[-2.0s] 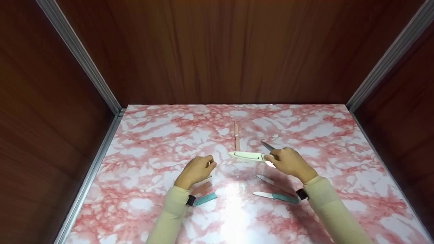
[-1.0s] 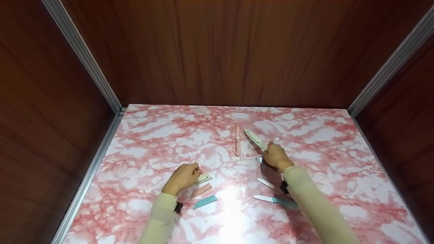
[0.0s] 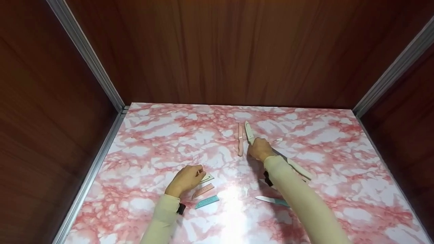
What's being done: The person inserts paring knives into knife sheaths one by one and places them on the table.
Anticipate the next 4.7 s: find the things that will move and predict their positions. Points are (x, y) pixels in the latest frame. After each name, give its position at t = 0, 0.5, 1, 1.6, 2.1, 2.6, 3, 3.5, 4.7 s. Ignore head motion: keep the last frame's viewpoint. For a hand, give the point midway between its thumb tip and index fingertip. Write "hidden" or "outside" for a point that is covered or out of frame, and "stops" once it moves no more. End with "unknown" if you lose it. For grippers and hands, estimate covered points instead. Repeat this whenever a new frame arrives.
cream knife sheath: (206, 178) (206, 178) (206, 178) (206, 178) (206, 178) (206, 179) (205, 180) (205, 177) (215, 162)
left hand: (208, 173) (206, 173) (205, 172) (204, 175) (205, 176) (204, 179) (204, 179) (206, 176) (215, 163)
right hand: (256, 145) (253, 143) (252, 144) (265, 153) (286, 161) (301, 159) (303, 161) (302, 162) (299, 164)

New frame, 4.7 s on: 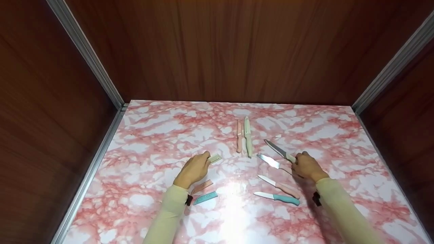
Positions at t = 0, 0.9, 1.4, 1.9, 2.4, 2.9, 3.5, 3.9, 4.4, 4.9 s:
cream-handled knife: (286, 155) (281, 155) (269, 160) (265, 163) (264, 163) (263, 163) (264, 163) (263, 163) (262, 166) (261, 167)
cream knife sheath: (214, 159) (221, 159) (226, 159) (228, 161) (228, 161) (227, 160) (227, 160) (227, 161) (229, 165) (231, 167)
left hand: (213, 160) (221, 159) (225, 161) (226, 161) (225, 161) (224, 160) (225, 160) (224, 161) (226, 164) (229, 165)
right hand: (297, 161) (291, 157) (280, 162) (276, 163) (275, 162) (275, 163) (275, 163) (273, 162) stops

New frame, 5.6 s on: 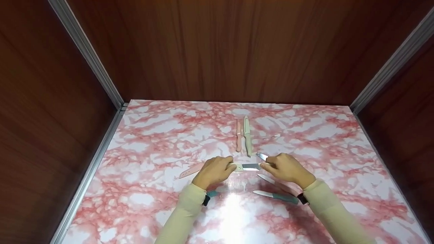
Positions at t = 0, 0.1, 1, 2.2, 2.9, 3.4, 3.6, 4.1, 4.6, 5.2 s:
cream-handled knife: (258, 167) (259, 167) (256, 168) (254, 166) (256, 162) (266, 151) (269, 146) (270, 141) (266, 135) (259, 133)
cream knife sheath: (237, 167) (238, 167) (243, 169) (245, 166) (243, 163) (250, 149) (257, 142) (260, 135) (259, 128) (256, 124)
left hand: (235, 165) (236, 165) (240, 167) (242, 164) (236, 162) (223, 161) (217, 163) (203, 166) (199, 167) (196, 168)
right hand: (268, 166) (268, 167) (266, 167) (263, 163) (264, 161) (274, 151) (277, 147) (278, 142) (272, 140) (264, 136)

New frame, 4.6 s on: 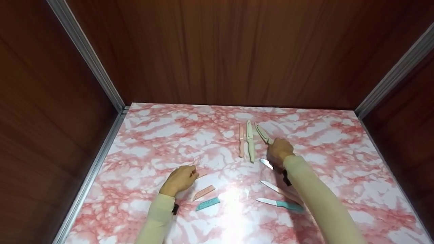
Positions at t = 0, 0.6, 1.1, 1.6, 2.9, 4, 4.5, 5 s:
cream-handled knife: (269, 140) (262, 138) stops
pink-handled broad-blade knife: (269, 165) (269, 165) (269, 165) (269, 165) (269, 165) (291, 180) (290, 185) (295, 191)
left hand: (201, 174) (198, 175) (198, 174) (196, 174) (203, 171) (202, 174) (205, 169) (208, 169)
right hand: (275, 146) (268, 141) (263, 144) (263, 142) (295, 169) (297, 172) (297, 177) (300, 179)

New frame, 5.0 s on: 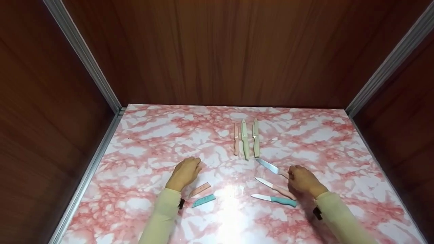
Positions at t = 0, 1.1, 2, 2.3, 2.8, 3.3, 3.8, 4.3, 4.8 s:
pink-handled broad-blade knife: (279, 171) (279, 165) (264, 168) (262, 168) (262, 168) (260, 171) (260, 168) (261, 172) (260, 174)
long pink knife sheath: (201, 165) (213, 160) (226, 163) (228, 165) (228, 165) (228, 166) (228, 167) (228, 168) (230, 172)
left hand: (204, 166) (216, 161) (226, 165) (228, 166) (228, 167) stops
right hand: (293, 175) (290, 168) (274, 168) (272, 168) (271, 167) (270, 170) (271, 169) (271, 171) (270, 172)

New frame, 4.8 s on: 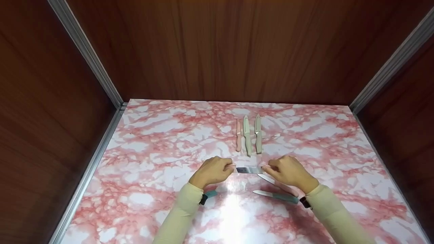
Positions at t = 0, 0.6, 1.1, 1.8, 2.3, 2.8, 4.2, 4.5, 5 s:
pink-handled broad-blade knife: (262, 170) (261, 170) (259, 170) (257, 171) (255, 172) (254, 172) (250, 169) stops
long pink knife sheath: (233, 168) (236, 168) (237, 169) (240, 170) (242, 171) (243, 170) (245, 168) stops
left hand: (232, 166) (235, 167) (236, 168) (240, 170) (242, 170) stops
right hand: (273, 169) (269, 169) (268, 169) (267, 170) (264, 171) (264, 170) (260, 169) stops

